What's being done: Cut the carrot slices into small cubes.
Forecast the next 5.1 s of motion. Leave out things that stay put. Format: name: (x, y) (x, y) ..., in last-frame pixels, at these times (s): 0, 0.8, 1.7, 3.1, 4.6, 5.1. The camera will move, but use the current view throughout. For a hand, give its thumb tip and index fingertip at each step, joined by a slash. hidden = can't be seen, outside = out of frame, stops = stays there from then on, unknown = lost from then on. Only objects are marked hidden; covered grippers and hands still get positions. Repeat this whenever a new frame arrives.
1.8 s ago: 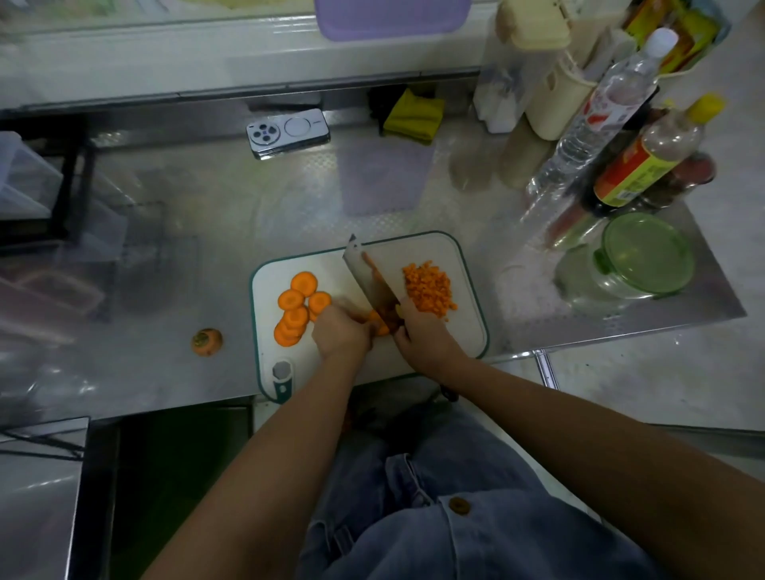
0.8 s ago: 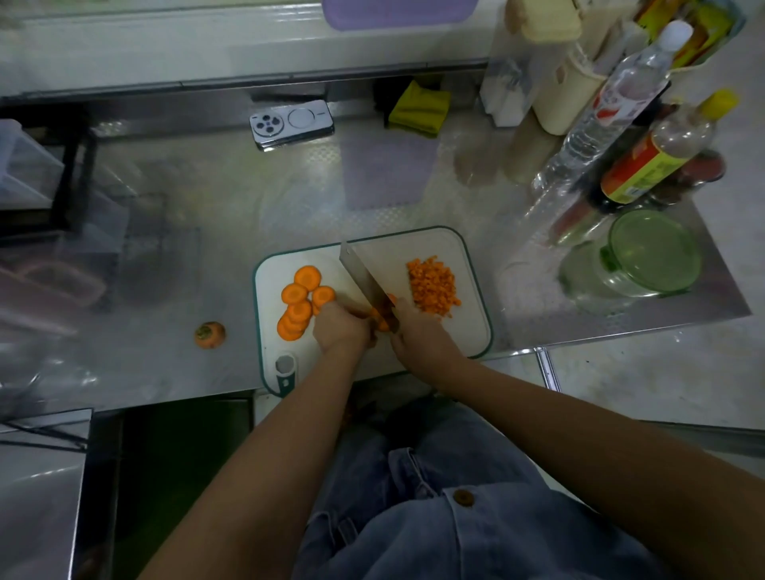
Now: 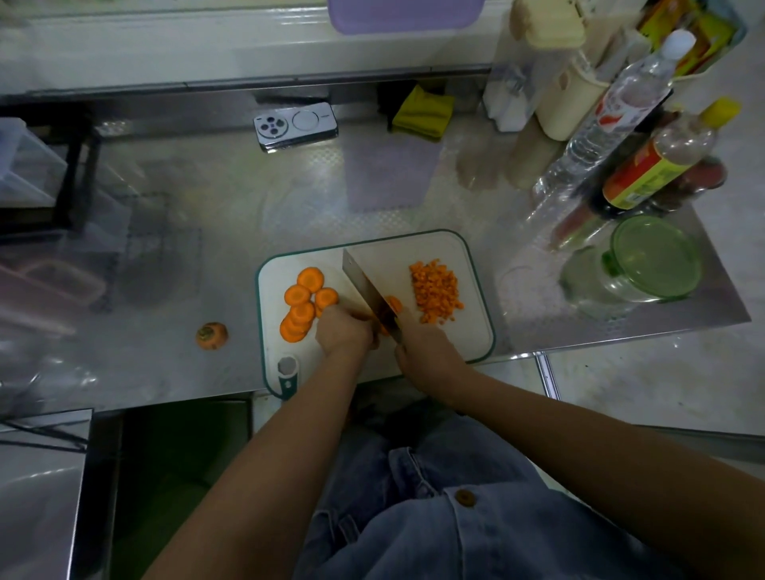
cleaver with black handle: (378, 303) (419, 265) (415, 286) (407, 278) (398, 276) (391, 287)
left hand: (374, 326)/(373, 332) (376, 310)/(366, 311) (392, 315)/(384, 306) (392, 321)/(382, 293) (383, 331)/(379, 306) (380, 323)/(380, 319)
right hand: (399, 340)/(395, 298) (434, 295)/(431, 279) (430, 315)/(429, 294) (423, 313)/(422, 305) (413, 310)/(413, 292) (406, 321)/(406, 305)

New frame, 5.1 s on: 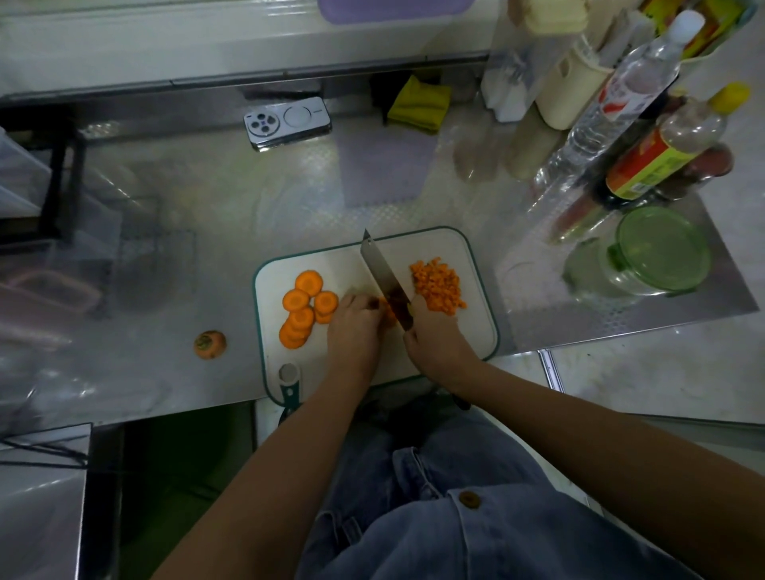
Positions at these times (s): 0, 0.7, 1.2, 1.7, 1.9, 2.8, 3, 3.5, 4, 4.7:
cleaver with black handle: (392, 289) (390, 284) (382, 283) (384, 282) (382, 288) (377, 291) (374, 289) (375, 282) (366, 289) (441, 249)
bunch of carrot strips: (386, 313) (384, 311) (383, 315) (382, 314) (380, 317) (377, 318) (374, 318) (375, 314) (371, 319) (405, 315)
left hand: (381, 326)/(381, 321) (378, 319)/(377, 318) (377, 326)/(379, 324) (372, 319)/(370, 317) (371, 320)/(371, 319) (365, 321)/(363, 322) (363, 320)/(363, 322) (366, 318)/(359, 324) (361, 319)/(357, 327) (395, 326)/(402, 303)
right hand: (409, 324)/(408, 306) (408, 321)/(406, 300) (401, 321)/(396, 299) (401, 318)/(401, 303) (401, 324)/(396, 303) (397, 325)/(393, 296) (393, 325)/(390, 297) (396, 316)/(394, 298) (386, 324)/(384, 296) (446, 275)/(450, 279)

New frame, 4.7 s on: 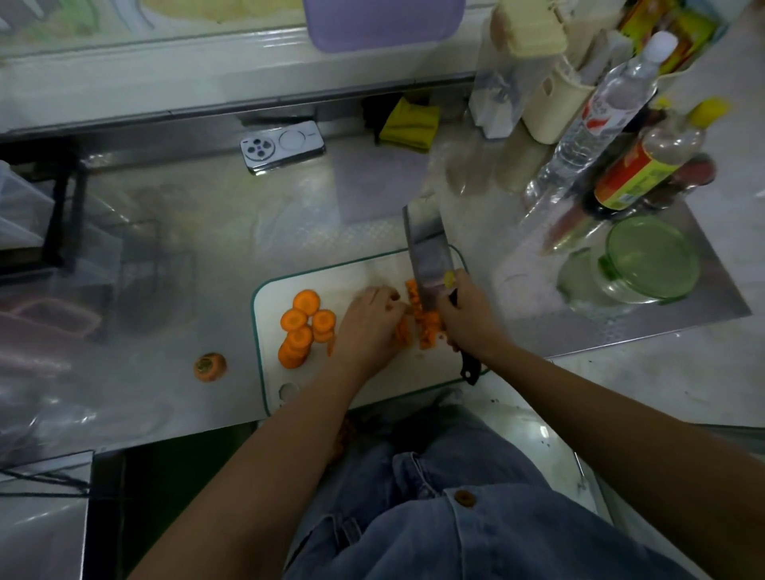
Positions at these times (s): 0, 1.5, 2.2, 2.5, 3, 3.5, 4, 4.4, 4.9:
cleaver with black handle: (434, 265) (379, 314) (414, 283) (402, 304) (401, 304) (389, 306) (388, 294) (386, 308) (383, 294)
bunch of carrot strips: (331, 346) (324, 293) (382, 321) (384, 323) (382, 329) stops
left hand: (393, 342)/(399, 319) (324, 296)/(321, 305) (379, 328)/(369, 312) (374, 335)/(369, 335) (383, 343)/(368, 321) (380, 336)/(372, 324) (383, 336)/(372, 322) (371, 337)/(369, 336) (373, 335)/(369, 339)
right hand: (440, 290)/(445, 294) (393, 341)/(397, 338) (429, 313)/(427, 291) (422, 332)/(419, 320) (422, 332)/(422, 320) (413, 345)/(411, 330) (410, 329)/(408, 313) (406, 342)/(402, 322) (403, 329)/(402, 312)

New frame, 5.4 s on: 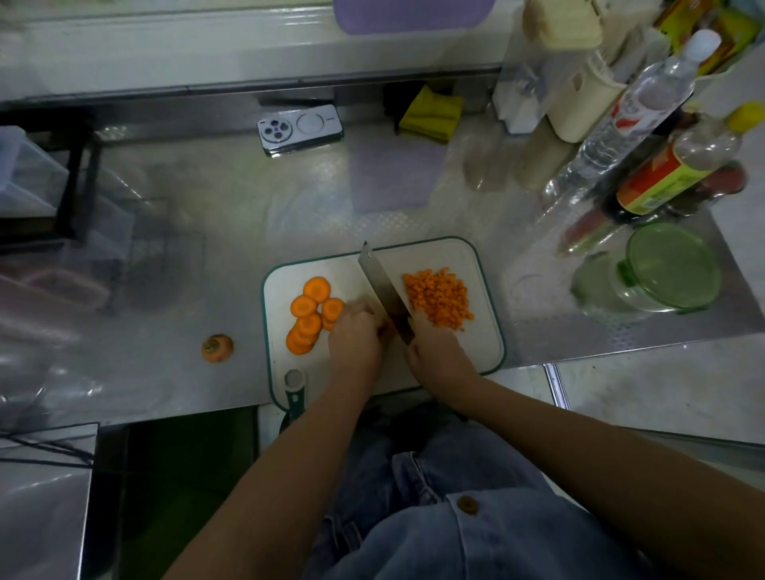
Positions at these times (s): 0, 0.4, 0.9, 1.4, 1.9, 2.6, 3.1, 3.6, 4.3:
cleaver with black handle: (391, 300) (395, 293) (387, 300) (390, 302) (383, 295) (380, 305) (389, 289) (375, 310) (382, 301)
left hand: (382, 325)/(377, 325) (376, 325)/(375, 323) (381, 322)/(378, 323) (379, 325)/(373, 327) (380, 321)/(375, 323) (372, 325)/(371, 326) (371, 324)/(368, 326) (369, 336)/(367, 343) (350, 320)/(348, 321)
right hand: (412, 338)/(409, 317) (415, 330)/(413, 315) (410, 337)/(408, 320) (411, 335)/(410, 322) (405, 332)/(404, 313) (401, 340)/(398, 318) (407, 322)/(408, 301) (397, 342)/(392, 308) (396, 330)/(397, 309)

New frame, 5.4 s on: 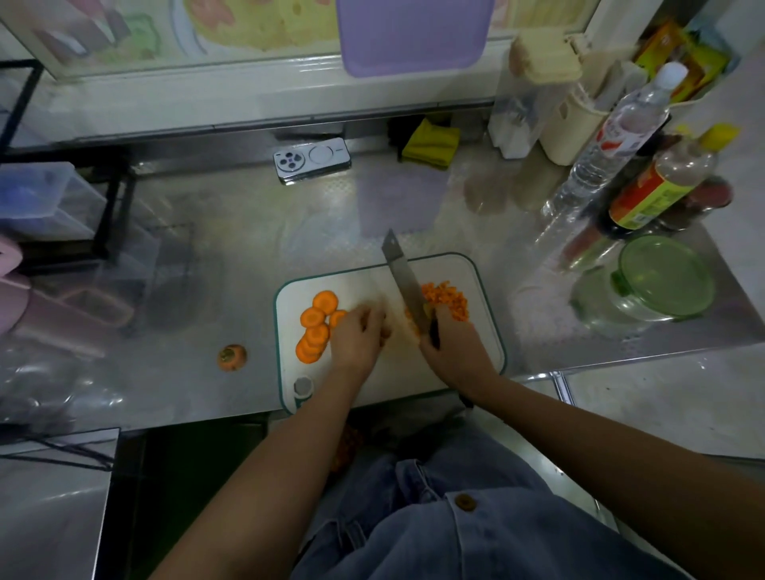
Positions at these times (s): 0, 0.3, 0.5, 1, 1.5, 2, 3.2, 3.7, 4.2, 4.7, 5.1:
cleaver with black handle: (410, 292) (374, 308) (372, 318) (371, 321) (371, 313) (370, 314) (403, 326) (395, 331) (415, 340) (424, 311) (399, 316)
left hand: (380, 304)/(385, 322) (362, 306)/(370, 325) (350, 309)/(354, 333) (348, 312)/(356, 334) (352, 305)/(361, 324) (349, 304)/(360, 314) (349, 323)/(350, 316) (347, 336)/(341, 325) (360, 349)/(343, 328) (315, 341)/(296, 332) (323, 341)/(304, 331)
right hand: (425, 335)/(430, 323) (395, 347)/(398, 336) (412, 318)/(416, 316) (407, 309)/(403, 301) (392, 333)/(389, 316) (397, 339)/(390, 314) (423, 344)/(427, 354) (420, 348)/(422, 354) (443, 348)/(445, 360) (442, 331)/(444, 345) (418, 335)/(416, 340)

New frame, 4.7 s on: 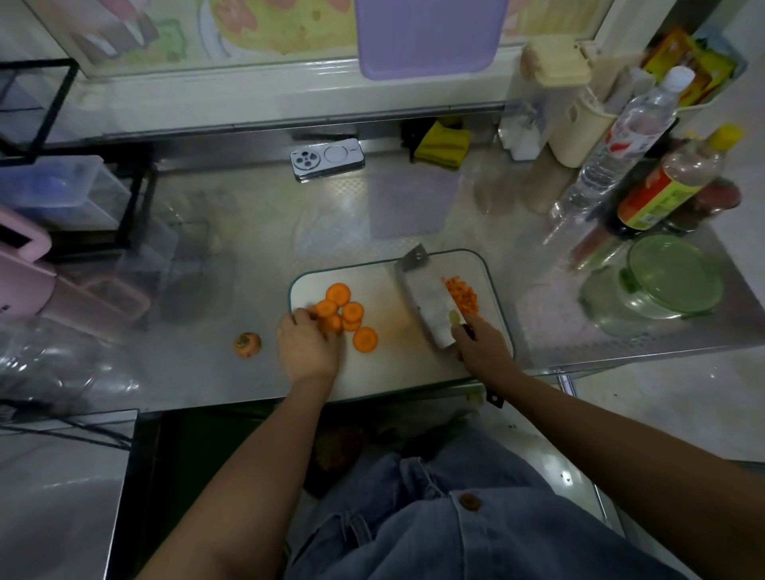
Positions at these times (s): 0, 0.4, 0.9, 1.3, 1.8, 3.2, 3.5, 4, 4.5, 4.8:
cleaver with black handle: (435, 304) (410, 309) (408, 309) (411, 308) (418, 303) (411, 310) (405, 308) (406, 307) (401, 308) (406, 304)
round carrot slice: (366, 340) (366, 340) (366, 340) (367, 340) (376, 339) (407, 335) stops
round carrot slice: (331, 323) (330, 323) (353, 327) (365, 332) (375, 333) (406, 331) stops
left hand: (328, 330)/(310, 321) (336, 331)/(317, 321) (356, 335)/(338, 336) (369, 353)/(352, 328) (382, 343)/(361, 322) (409, 329)/(397, 347) (406, 332)/(393, 344) stops
right hand: (452, 323)/(454, 337) (429, 327)/(427, 332) (428, 326)/(427, 332) (431, 327)/(431, 336) (439, 322)/(441, 333) (438, 339)/(432, 325) (430, 340)/(425, 329) (428, 335)/(424, 325) (426, 343)/(421, 332) (425, 328)/(424, 318)

